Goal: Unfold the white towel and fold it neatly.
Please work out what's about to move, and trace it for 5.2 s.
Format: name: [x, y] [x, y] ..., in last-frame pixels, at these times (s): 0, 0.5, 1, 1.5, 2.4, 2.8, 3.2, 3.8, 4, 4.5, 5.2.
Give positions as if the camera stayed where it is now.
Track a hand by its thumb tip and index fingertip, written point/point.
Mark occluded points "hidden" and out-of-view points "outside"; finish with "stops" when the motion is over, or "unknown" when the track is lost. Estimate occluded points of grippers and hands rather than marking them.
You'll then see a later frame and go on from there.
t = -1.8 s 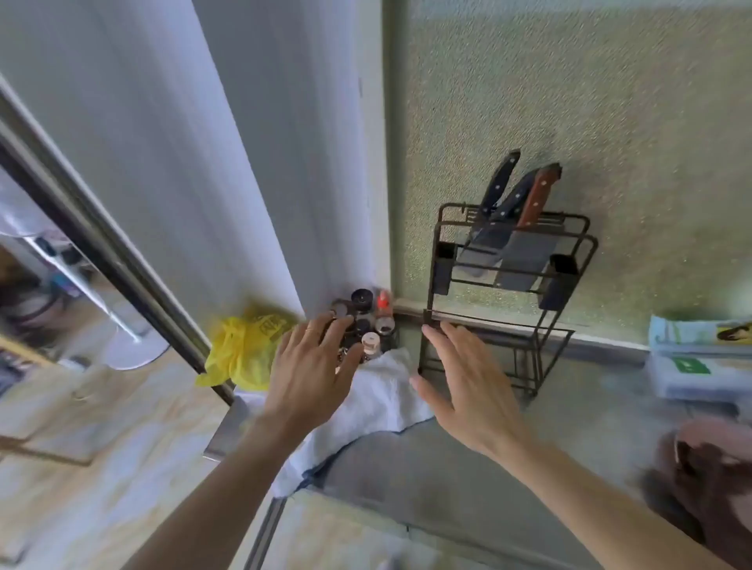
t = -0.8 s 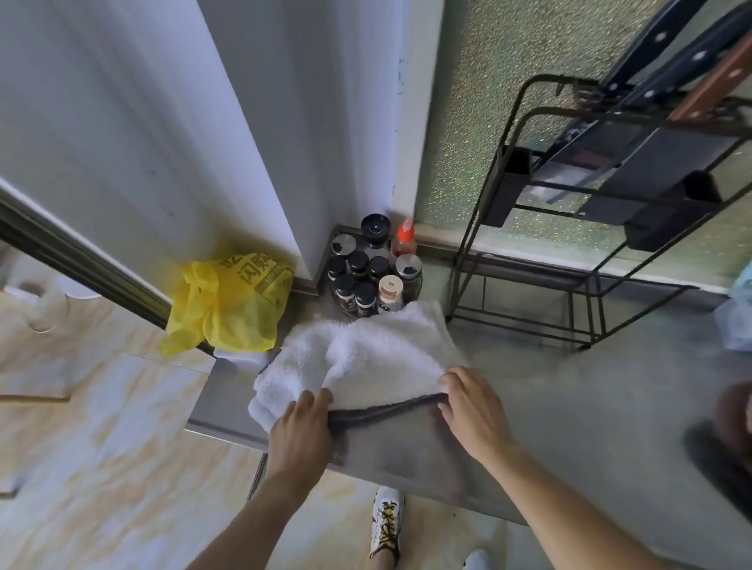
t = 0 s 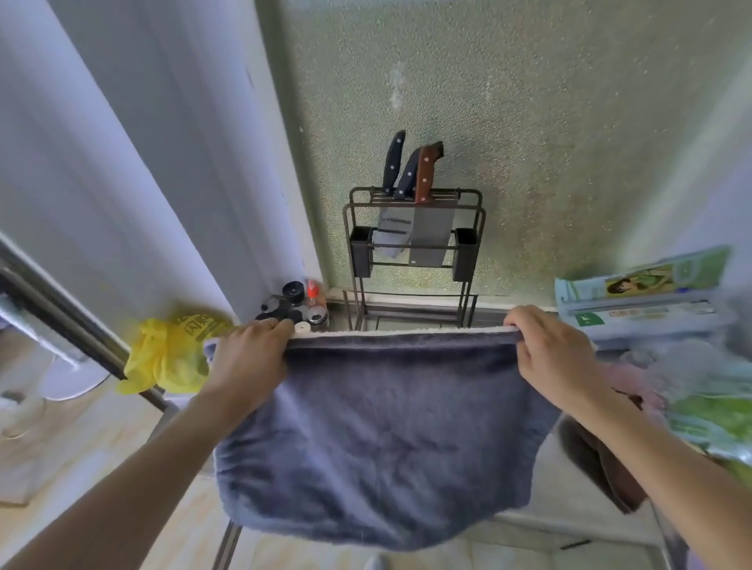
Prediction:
white towel with gray backing: [382, 429] [415, 420] [413, 425] [413, 432] [412, 414] [413, 414] [412, 410] [364, 388] [359, 392] [347, 396] [351, 398]
left hand: [259, 371]/[272, 356] [341, 400]/[353, 373] [314, 516]/[325, 480] [293, 493]/[310, 474] [319, 368]/[318, 374] [326, 378]/[318, 372] [404, 408]/[405, 382] [314, 364]/[324, 368] [321, 386]/[313, 374] [326, 392]/[334, 363] [346, 403]/[348, 378]
right hand: [527, 342]/[516, 331] [486, 433]/[473, 410] [501, 539]/[498, 489] outside/[531, 528] [507, 380]/[510, 377] [495, 385]/[505, 384] [500, 415]/[515, 416] [313, 389]/[326, 378] [321, 409]/[325, 396] [339, 391]/[352, 366] [381, 397]/[402, 383]

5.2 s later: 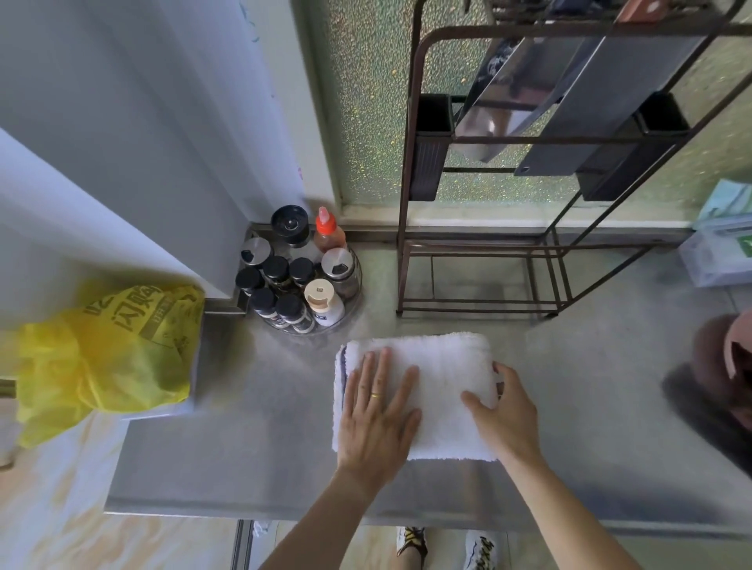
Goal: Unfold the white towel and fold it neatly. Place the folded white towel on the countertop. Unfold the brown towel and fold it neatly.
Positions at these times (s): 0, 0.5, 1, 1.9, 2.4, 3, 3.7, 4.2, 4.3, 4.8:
white towel with gray backing: [417, 396] [357, 385] [398, 406] [750, 334] [640, 267] [627, 269] stops
brown towel: [745, 369] [745, 369] [745, 369] [745, 369] [745, 369] [745, 369] outside outside outside outside
left hand: [414, 408]/[408, 367] [330, 390]/[346, 383] [377, 387]/[373, 383] [736, 318]/[686, 293] [608, 297]/[628, 254] [629, 276]/[623, 243] outside outside outside [677, 489]/[656, 468]
right hand: [465, 394]/[489, 366] [343, 411]/[356, 370] [395, 377]/[439, 346] outside/[745, 295] [673, 243]/[683, 239] [642, 271]/[638, 244] outside outside outside outside

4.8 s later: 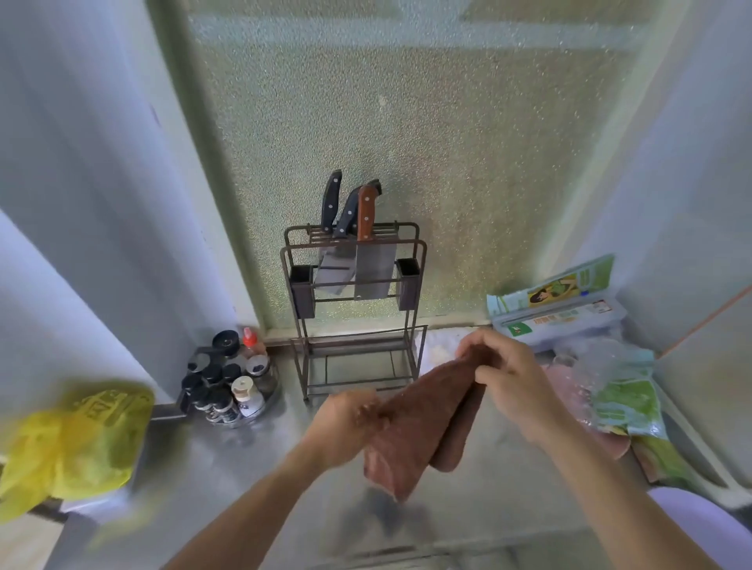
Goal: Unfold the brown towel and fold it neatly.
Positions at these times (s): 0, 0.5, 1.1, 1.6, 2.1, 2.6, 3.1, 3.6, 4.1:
brown towel: [423, 423] [390, 421] [387, 456] [389, 466] [389, 466] [386, 468] [385, 447] [387, 445] [360, 445]
left hand: [384, 422]/[383, 419] [325, 394]/[330, 386] [325, 497]/[336, 490] [327, 451]/[330, 445] [334, 445]/[331, 438] [342, 499]/[344, 493] [328, 447]/[328, 443] [355, 449]/[359, 429] [344, 445]/[346, 440]
right hand: [482, 380]/[458, 363] [458, 383]/[466, 376] [468, 491]/[474, 479] [438, 429]/[442, 429] [435, 429]/[439, 421] [449, 489]/[440, 477] [434, 432]/[435, 428] [426, 425]/[442, 424] [387, 426]/[394, 422]

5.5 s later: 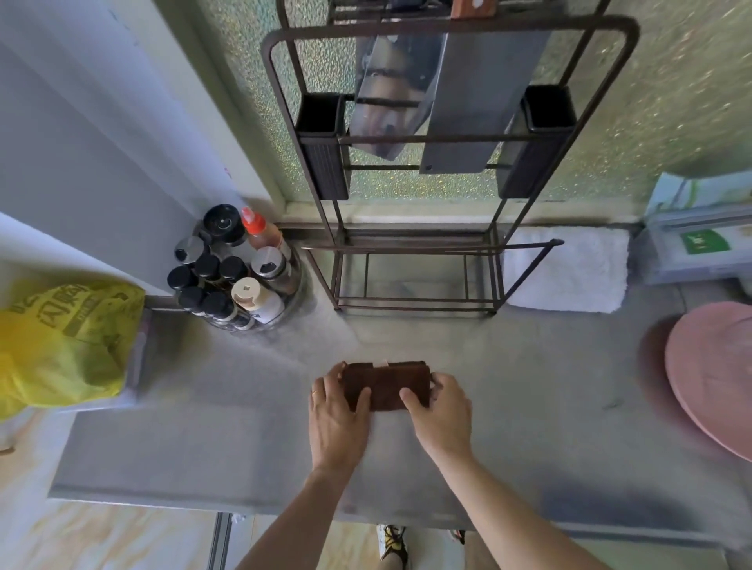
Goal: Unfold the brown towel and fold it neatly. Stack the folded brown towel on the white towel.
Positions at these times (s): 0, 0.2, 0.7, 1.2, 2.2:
brown towel: [387, 385] [396, 390] [599, 341] [600, 247] [569, 255]
left hand: [366, 390]/[345, 366] [377, 395]/[355, 380] [569, 359]/[569, 342] [581, 245]/[557, 226] [570, 276]/[579, 237]
right hand: [402, 386]/[424, 382] [419, 393]/[423, 393] [634, 340]/[616, 327] [627, 245]/[623, 254] [578, 280]/[595, 241]

